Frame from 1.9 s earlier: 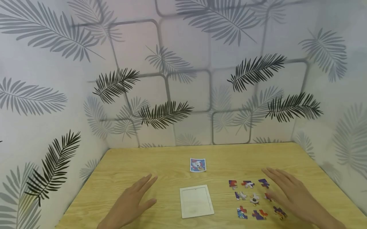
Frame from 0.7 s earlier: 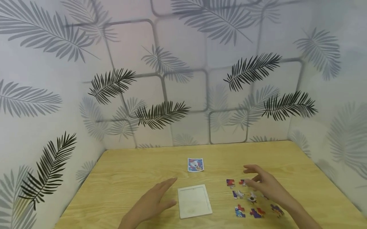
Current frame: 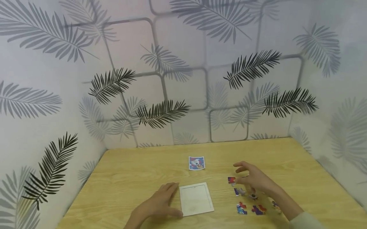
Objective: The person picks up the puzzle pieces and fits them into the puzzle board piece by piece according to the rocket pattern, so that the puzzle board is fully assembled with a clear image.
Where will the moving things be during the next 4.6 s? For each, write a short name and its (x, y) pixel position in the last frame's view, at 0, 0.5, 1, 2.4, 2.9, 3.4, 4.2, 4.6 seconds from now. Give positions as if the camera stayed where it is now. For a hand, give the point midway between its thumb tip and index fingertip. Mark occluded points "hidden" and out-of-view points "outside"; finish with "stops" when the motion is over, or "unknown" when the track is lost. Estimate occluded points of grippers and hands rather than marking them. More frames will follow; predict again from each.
red and purple corner puzzle piece: (232, 181) (232, 181) (232, 180) (220, 180) (215, 181) (209, 184) (201, 187) (196, 189)
right hand: (231, 167) (230, 172) (229, 175) (219, 176) (214, 176) (210, 179) (202, 183) (197, 184)

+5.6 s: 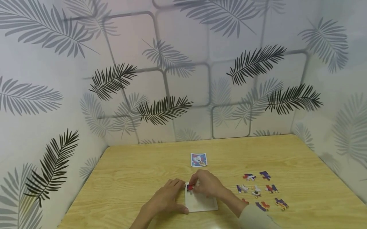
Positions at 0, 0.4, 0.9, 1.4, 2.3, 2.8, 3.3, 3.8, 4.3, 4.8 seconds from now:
right hand: (192, 183) (192, 183) (191, 185) (192, 184) (204, 176) (210, 171) (218, 170) (227, 170) (236, 171) (241, 171)

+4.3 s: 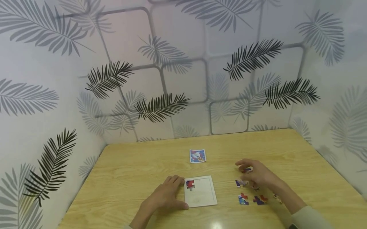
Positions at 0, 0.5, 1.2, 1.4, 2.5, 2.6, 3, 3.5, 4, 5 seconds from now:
red, white and purple edge puzzle piece: (248, 170) (248, 170) (248, 170) (248, 171) (245, 171) (244, 170) (243, 168) (237, 167) (229, 168) (213, 173)
right hand: (234, 166) (239, 165) (244, 166) (245, 166) (241, 166) (240, 165) (239, 164) (233, 163) (226, 165) (213, 168)

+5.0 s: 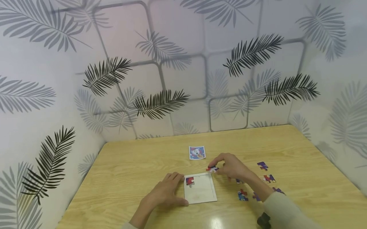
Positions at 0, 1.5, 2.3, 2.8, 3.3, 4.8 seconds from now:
red, white and purple edge puzzle piece: (212, 169) (198, 179) stops
right hand: (212, 165) (200, 175) (199, 176) (199, 176) (197, 177) (203, 168)

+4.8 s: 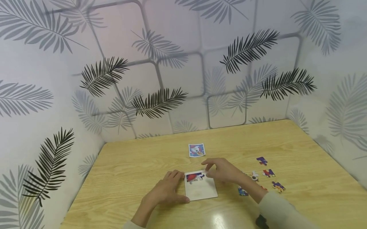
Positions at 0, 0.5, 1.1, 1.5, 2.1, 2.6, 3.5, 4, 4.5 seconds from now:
dark purple corner puzzle piece: (262, 161) (262, 161) (262, 161) (262, 161) (262, 161) (262, 161) (260, 159) (256, 159) (250, 158)
right hand: (203, 165) (210, 163) (222, 159) (229, 159) (239, 157) (251, 156) (254, 157) (249, 157) (243, 157)

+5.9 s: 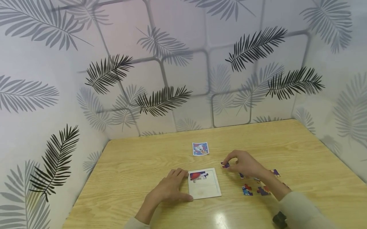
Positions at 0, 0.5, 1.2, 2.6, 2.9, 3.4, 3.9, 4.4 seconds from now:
dark purple corner puzzle piece: (225, 165) (218, 169) (211, 173) stops
right hand: (223, 163) (216, 167) (210, 170) (208, 173) (208, 173) (209, 174) (215, 165) (222, 165)

